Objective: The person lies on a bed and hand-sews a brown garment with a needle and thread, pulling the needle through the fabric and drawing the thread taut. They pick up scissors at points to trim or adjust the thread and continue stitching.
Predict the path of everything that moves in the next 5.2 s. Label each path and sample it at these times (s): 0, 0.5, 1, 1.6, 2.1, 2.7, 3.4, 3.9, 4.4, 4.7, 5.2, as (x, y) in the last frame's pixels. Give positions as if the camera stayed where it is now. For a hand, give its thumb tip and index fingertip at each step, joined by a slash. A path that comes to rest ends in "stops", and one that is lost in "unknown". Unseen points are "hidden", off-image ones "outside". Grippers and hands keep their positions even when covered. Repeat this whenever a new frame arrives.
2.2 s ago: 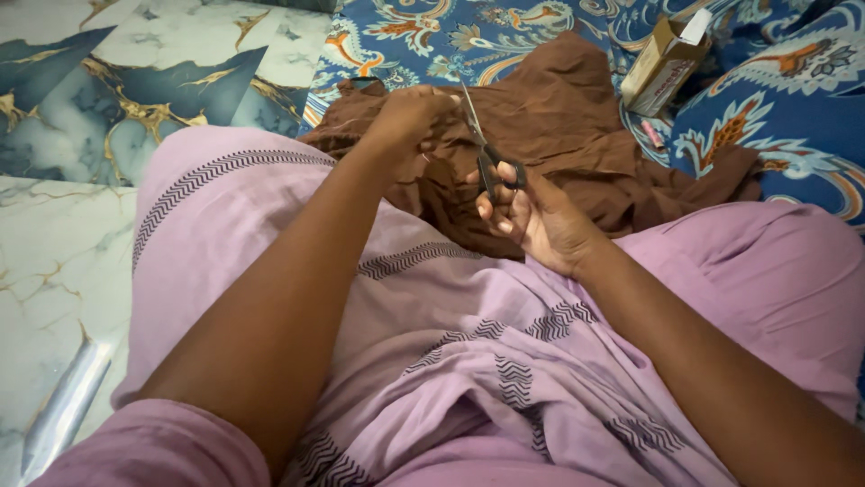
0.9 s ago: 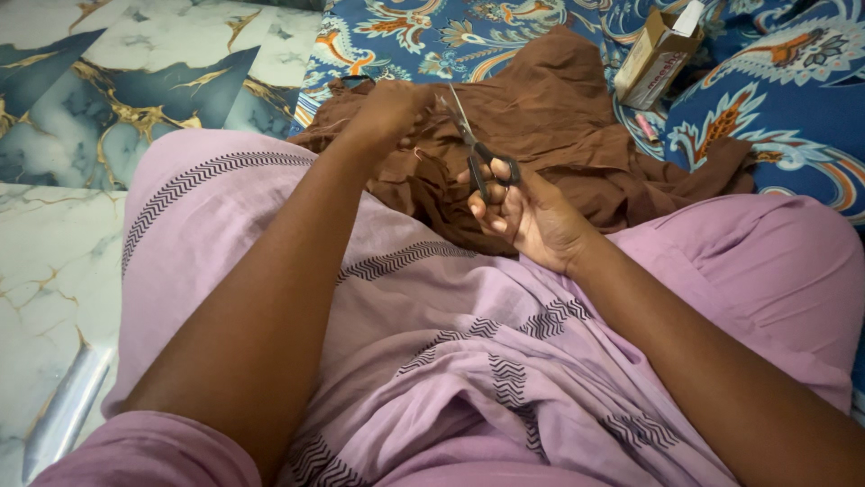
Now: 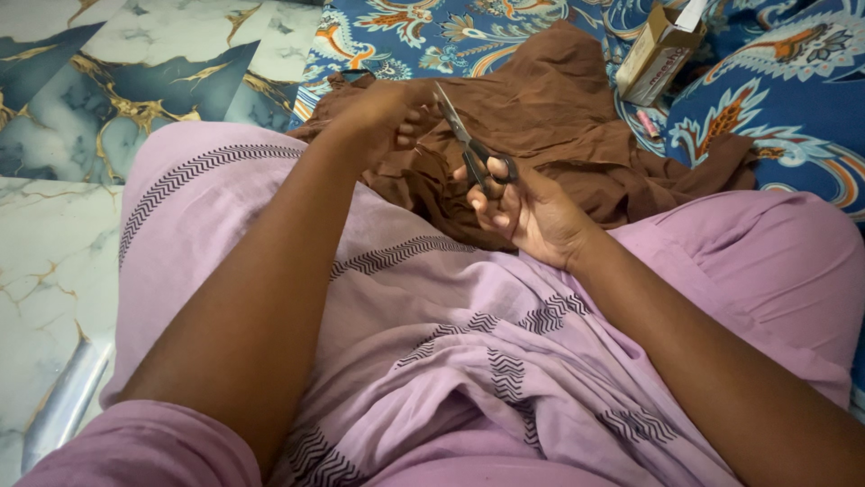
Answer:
black-handled scissors: (469, 142) (472, 141) (475, 139) (474, 139) (474, 138) (482, 132) (482, 134) (484, 136) (486, 134) (501, 123) (474, 186)
left hand: (434, 95)/(439, 113) (437, 88)/(437, 106) (438, 88)/(438, 105) (436, 90)/(440, 104) (440, 88)/(444, 103) (444, 91)/(448, 101) (446, 89)/(447, 104) (451, 92)/(446, 111) (454, 92)/(441, 108) (448, 89)/(439, 104) (406, 48)/(408, 64)
right hand: (506, 157)/(463, 176) (509, 155)/(466, 174) (510, 156)/(470, 175) (507, 156)/(470, 175) (507, 155)/(471, 173) (519, 146)/(476, 171) (518, 148)/(479, 168) (523, 146)/(481, 170) (521, 147)/(485, 166) (541, 131)/(492, 160) (488, 221)/(496, 202)

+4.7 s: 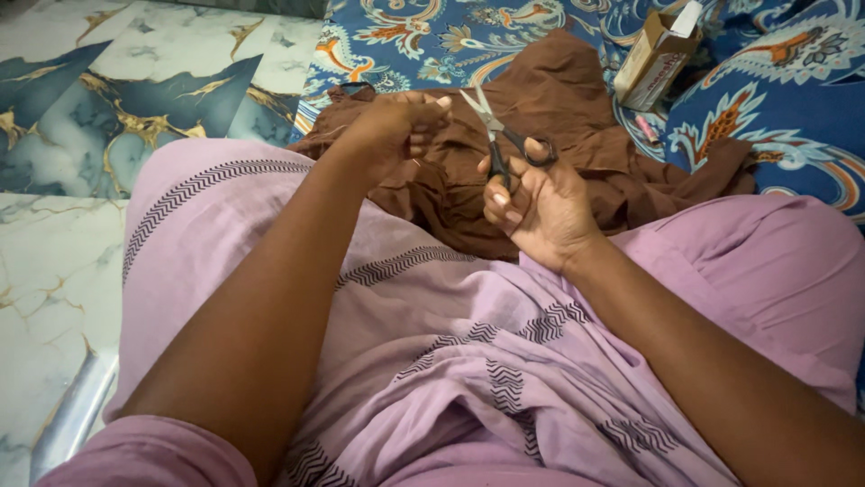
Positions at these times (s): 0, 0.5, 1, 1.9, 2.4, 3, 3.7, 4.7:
black-handled scissors: (497, 134) (473, 196) (475, 230) stops
pink sewing thread: (415, 161) (409, 149) (414, 118) (434, 117) (446, 116) (469, 120) hidden (517, 163)
left hand: (444, 102)/(436, 116) (402, 62)/(404, 78) (384, 45)/(390, 61) (487, 86)/(484, 102) (299, 24)/(304, 38) (312, 88)/(314, 85) (522, 163)/(517, 116) (504, 164)/(500, 158)
right hand: (536, 142)/(488, 170) (486, 230)/(494, 211) (503, 251)/(499, 241) (488, 169)/(479, 169) (578, 133)/(567, 148) (624, 112)/(617, 125) (536, 153)/(535, 165) (529, 147)/(520, 154)

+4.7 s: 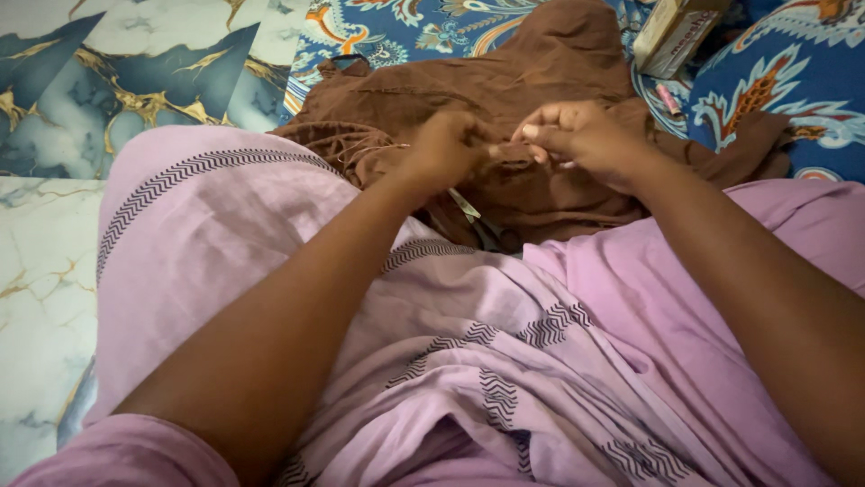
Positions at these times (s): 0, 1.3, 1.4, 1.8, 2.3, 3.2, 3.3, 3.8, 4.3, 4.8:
pink sewing thread: (514, 149) (489, 117) (488, 118) (480, 149) (514, 164) (517, 128) stops
left hand: (500, 150)/(496, 143) (441, 107)/(432, 114) (439, 109)/(432, 114) (428, 100)/(425, 87) (522, 171)/(522, 157) (496, 130)/(503, 134) (498, 124)/(504, 130) (505, 127)/(511, 133) stops
right hand: (526, 132)/(517, 140) (549, 132)/(538, 128) (548, 130)/(539, 128) (540, 153)/(538, 142) (521, 163)/(517, 156) (538, 121)/(531, 113) (527, 124)/(518, 112) (521, 117)/(510, 117) (531, 109)/(524, 112) (532, 108)/(522, 108)

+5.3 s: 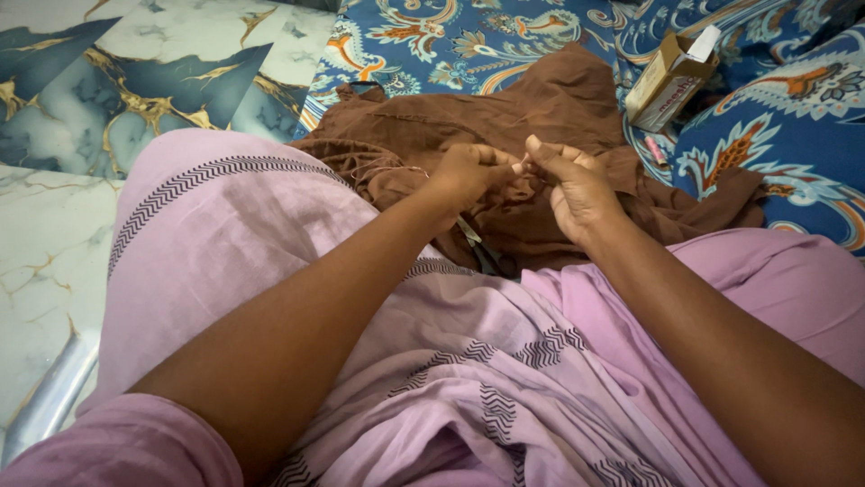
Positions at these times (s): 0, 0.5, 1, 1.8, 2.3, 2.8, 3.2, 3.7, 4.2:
pink sewing thread: (524, 164) (527, 172) (503, 167) (537, 205) (538, 208) (495, 180) (493, 169) (509, 157) (495, 172)
left hand: (518, 168)/(519, 172) (518, 176)/(518, 176) (458, 136)/(455, 126) (534, 180)/(534, 168) (526, 159)/(519, 156) (473, 125)/(478, 118) (483, 137)/(480, 137) (503, 163)/(503, 147) (500, 153)/(497, 146)
right hand: (537, 145)/(533, 153) (539, 147)/(530, 152) (559, 143)/(557, 147) (576, 154)/(571, 160) (574, 151)/(567, 159) (550, 141)/(543, 149) (522, 140)/(515, 143) (524, 133)/(514, 128) (517, 135)/(510, 129)

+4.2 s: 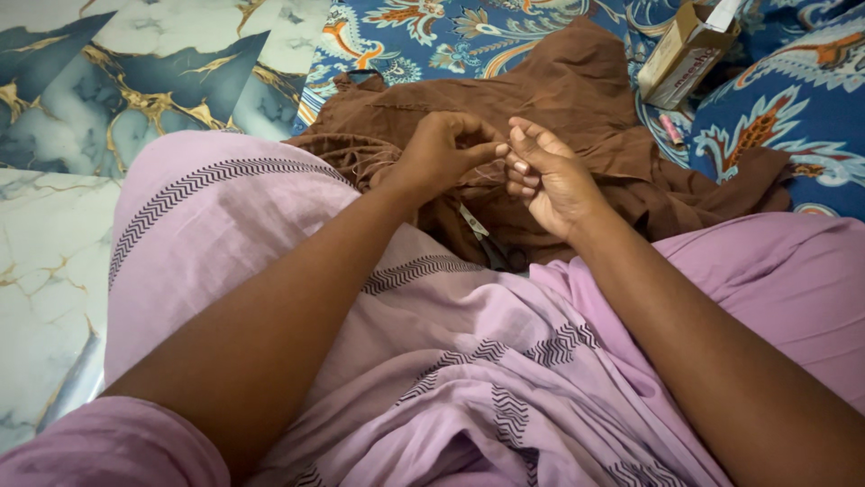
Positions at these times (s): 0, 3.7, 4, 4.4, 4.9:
pink sewing thread: (497, 169) hidden hidden (531, 153) (635, 208)
left hand: (502, 149)/(499, 142) (448, 98)/(442, 96) (444, 94)/(436, 86) (452, 116)/(451, 107) (488, 149)/(477, 116)

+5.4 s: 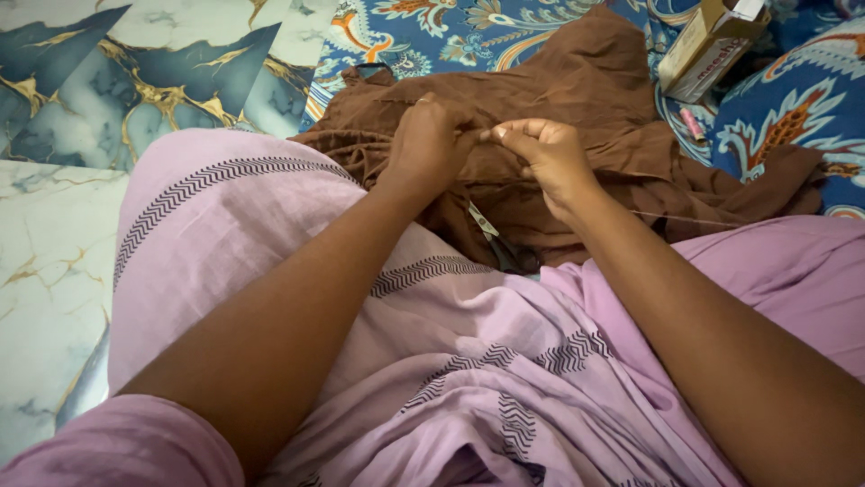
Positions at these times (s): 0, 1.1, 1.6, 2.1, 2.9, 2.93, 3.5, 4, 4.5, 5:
pink sewing thread: (655, 215) (663, 225) (669, 231) (651, 199) (664, 199) (664, 199) (663, 202) (668, 205) (661, 202) (655, 201)
small sewing needle: hidden hidden (469, 133) hidden hidden hidden hidden hidden (478, 121) (484, 120)
left hand: (484, 136)/(475, 127) (465, 117)/(459, 114) (488, 144)/(483, 121) (485, 132)/(478, 125) (490, 136)/(484, 131) (490, 135)/(484, 129) (486, 132)/(477, 132) (479, 127)/(475, 123) (477, 127)/(468, 115) (485, 130)/(488, 135)
right hand: (501, 132)/(496, 136) (506, 131)/(505, 136) (508, 133)/(505, 137) (506, 137)/(502, 139) (487, 129)/(496, 106) (488, 130)/(497, 110) (496, 135)/(495, 133) (503, 131)/(502, 134) (509, 124)/(507, 128) (507, 122)/(505, 125)

